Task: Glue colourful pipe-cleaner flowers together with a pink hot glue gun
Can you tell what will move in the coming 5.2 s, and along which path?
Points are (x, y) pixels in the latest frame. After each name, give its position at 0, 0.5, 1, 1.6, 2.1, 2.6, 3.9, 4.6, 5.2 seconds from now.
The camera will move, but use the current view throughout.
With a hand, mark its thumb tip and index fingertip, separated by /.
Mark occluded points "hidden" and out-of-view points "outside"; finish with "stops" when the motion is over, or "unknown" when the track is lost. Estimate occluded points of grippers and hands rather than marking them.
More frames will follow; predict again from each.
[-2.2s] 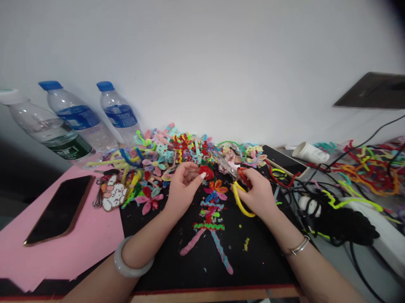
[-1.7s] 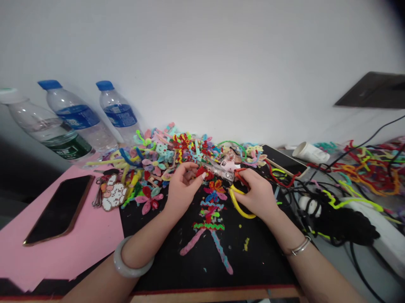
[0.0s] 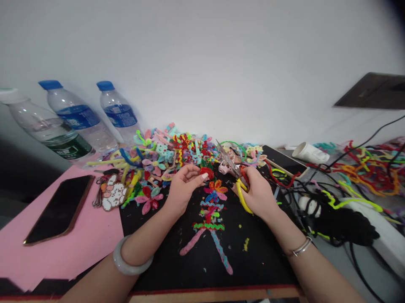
scissors with yellow and red handles: (237, 173) (235, 176) (235, 176) (235, 176) (232, 174) (228, 179) (226, 182) stops
small red pipe-cleaner flower: (206, 173) (207, 173) (208, 175) (208, 175) (203, 168) (199, 168) stops
left hand: (206, 175)/(199, 171) (207, 175)/(201, 166) (208, 176)/(203, 170) (205, 173)/(202, 173) (199, 170)/(195, 168) (197, 169)/(192, 168) (196, 169)/(191, 169) stops
right hand: (234, 184)/(241, 180) (232, 185)/(239, 181) (233, 185)/(238, 181) (232, 185)/(238, 182) (231, 186)/(236, 176) (228, 189)/(233, 178) (227, 191)/(232, 183) (224, 191)/(231, 181) (225, 192)/(232, 189)

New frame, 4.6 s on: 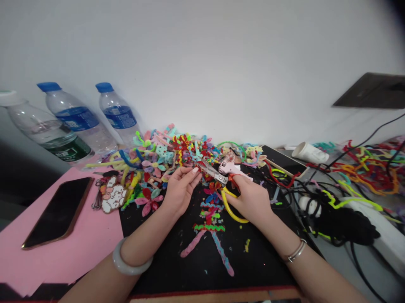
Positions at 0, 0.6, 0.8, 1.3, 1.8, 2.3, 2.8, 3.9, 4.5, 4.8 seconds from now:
scissors with yellow and red handles: (225, 182) (225, 184) (225, 184) (222, 184) (223, 185) (223, 183) (223, 185) (243, 176) (235, 181) (235, 178)
small red pipe-cleaner flower: (199, 169) (198, 170) (199, 168) (198, 171) (199, 171) (197, 172) (198, 173) (221, 187) (217, 184) (208, 174)
left hand: (196, 171)/(191, 171) (196, 171)/(191, 172) (196, 171)/(191, 172) (197, 172)/(192, 172) (198, 172)/(191, 173) (198, 172)/(187, 171) (197, 174)/(185, 171) (215, 187)/(216, 183) (217, 190)/(215, 178) (207, 178)/(204, 171)
right hand: (225, 192)/(231, 182) (226, 193)/(233, 190) (226, 191)/(232, 189) (224, 193)/(228, 182) (223, 194)/(230, 190) (225, 192)/(229, 182) (224, 194)/(231, 189) (230, 185)/(233, 183) (227, 192)/(230, 189) (231, 190)/(237, 182)

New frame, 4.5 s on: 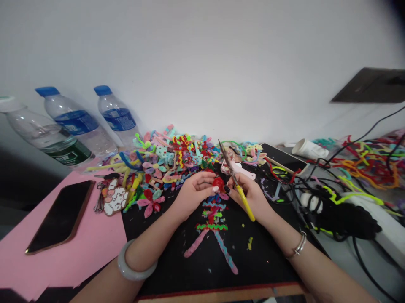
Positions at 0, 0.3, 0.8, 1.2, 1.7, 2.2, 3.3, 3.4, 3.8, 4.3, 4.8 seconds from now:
scissors with yellow and red handles: (236, 180) (236, 177) (229, 181) (229, 181) (235, 175) (229, 181) (230, 180) (228, 181) (228, 183) (233, 177) (227, 183)
small red pipe-cleaner flower: (218, 183) (209, 173) (206, 174) (205, 173) stops
left hand: (219, 189)/(216, 177) (209, 177)/(205, 170) (204, 175)/(199, 171) (204, 175)/(199, 171) (200, 172)/(196, 166) (201, 172)/(193, 168) (201, 173)/(195, 166) (201, 173)/(194, 167) (200, 173)/(191, 168) (199, 171)/(192, 168) (202, 173)/(194, 169)
right hand: (229, 191)/(232, 188) (232, 189)/(238, 181) (230, 190)/(234, 180) (232, 190)/(237, 186) (234, 185)/(238, 177) (230, 189)/(234, 179) (230, 189)/(234, 178) (229, 190)/(233, 179) (227, 192)/(234, 184) (232, 186)/(239, 180) (226, 191)/(232, 181)

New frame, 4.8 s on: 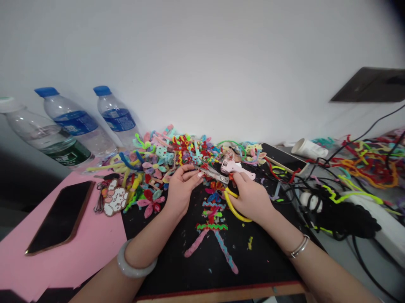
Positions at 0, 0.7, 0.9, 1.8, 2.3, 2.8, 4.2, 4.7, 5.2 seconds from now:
scissors with yellow and red handles: (227, 183) (224, 184) (226, 184) (226, 179) (227, 179) (230, 175) (227, 179) (231, 175) (231, 176)
right hand: (226, 191)/(232, 181) (223, 192)/(230, 189) (222, 192)/(232, 188) (227, 187)/(231, 179) (227, 186)/(234, 182) (231, 184)/(234, 176) (227, 188)/(231, 179) (231, 183)/(237, 181) (232, 185)/(234, 177)

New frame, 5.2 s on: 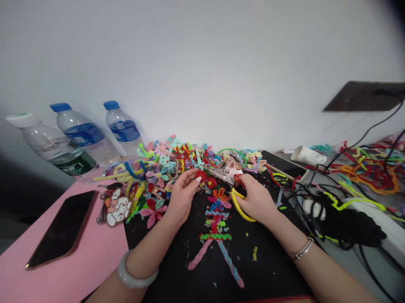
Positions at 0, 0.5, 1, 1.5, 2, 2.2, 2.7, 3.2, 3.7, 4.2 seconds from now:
scissors with yellow and red handles: (232, 183) (233, 184) (231, 185) (228, 191) (228, 192) (228, 191) (236, 183) (230, 190) (236, 182) (231, 189)
right hand: (234, 192)/(236, 185) (235, 192)/(238, 187) (232, 194)/(236, 193) (229, 201)/(235, 199) (229, 201)/(237, 200) (229, 200)/(239, 200) (234, 194)/(240, 191) (232, 199)/(239, 197) (234, 193)/(243, 193) (232, 197)/(236, 195)

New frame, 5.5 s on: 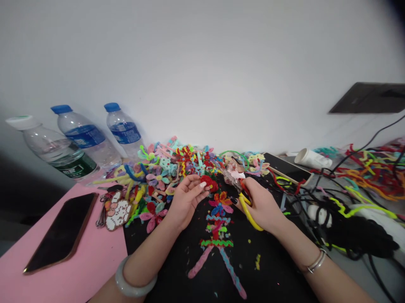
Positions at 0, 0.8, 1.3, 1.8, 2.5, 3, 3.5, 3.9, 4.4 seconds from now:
scissors with yellow and red handles: (239, 187) (233, 194) (236, 190) (233, 193) (234, 194) (239, 186) (233, 194) (233, 195) (249, 175)
right hand: (237, 199)/(242, 195) (234, 203)/(245, 203) (236, 200)/(241, 195) (233, 203)/(240, 199) (235, 202)/(245, 202) (237, 198)/(242, 192) (234, 203)/(240, 201) (234, 203)/(242, 202) (247, 185)/(254, 184)

